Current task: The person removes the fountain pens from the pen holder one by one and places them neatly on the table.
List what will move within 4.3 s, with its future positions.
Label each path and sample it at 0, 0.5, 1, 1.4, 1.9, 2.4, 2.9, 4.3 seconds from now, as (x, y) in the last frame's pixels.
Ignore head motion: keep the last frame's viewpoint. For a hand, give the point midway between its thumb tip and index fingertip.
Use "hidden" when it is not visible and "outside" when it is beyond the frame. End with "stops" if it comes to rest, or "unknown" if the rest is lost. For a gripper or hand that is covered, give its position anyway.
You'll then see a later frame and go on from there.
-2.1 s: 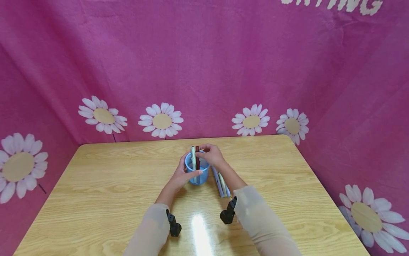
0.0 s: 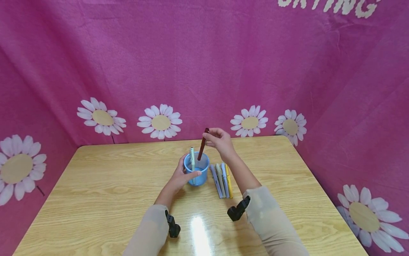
dark red fountain pen: (203, 144) (209, 143) (215, 145) (221, 149) (228, 155) (235, 162) (238, 167) (236, 177)
right hand: (207, 134) (213, 129) (218, 129) (223, 133) (230, 139) (235, 145) (239, 151) (236, 161)

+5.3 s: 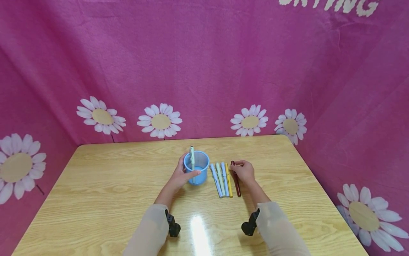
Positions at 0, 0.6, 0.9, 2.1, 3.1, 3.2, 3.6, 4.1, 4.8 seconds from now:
right hand: (234, 163) (233, 164) (233, 164) (233, 163) (224, 151) (222, 150) (216, 148) (208, 146) (198, 148)

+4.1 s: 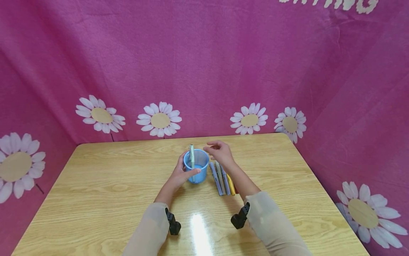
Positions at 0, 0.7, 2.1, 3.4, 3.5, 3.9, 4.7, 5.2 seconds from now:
pale green fountain pen: (193, 161) (193, 161) (192, 162) (193, 154) (194, 152) (196, 149) (199, 147) (204, 147)
right hand: (208, 145) (198, 146) (190, 152) (194, 142) (195, 140) (198, 136) (202, 132) (205, 131)

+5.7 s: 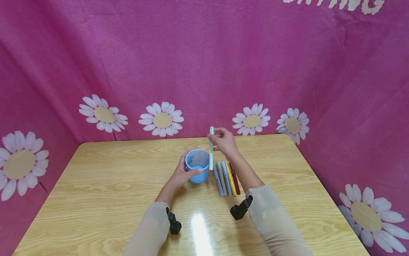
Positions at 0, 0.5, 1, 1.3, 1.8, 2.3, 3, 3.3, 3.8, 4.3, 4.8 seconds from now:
pale green fountain pen: (212, 149) (218, 151) (225, 153) (230, 155) (237, 159) (243, 162) (246, 169) (246, 172) (245, 174) (244, 175) (242, 176)
right hand: (212, 133) (218, 135) (225, 138) (230, 139) (236, 143) (241, 147) (245, 154) (244, 157) (243, 159) (242, 161) (238, 162)

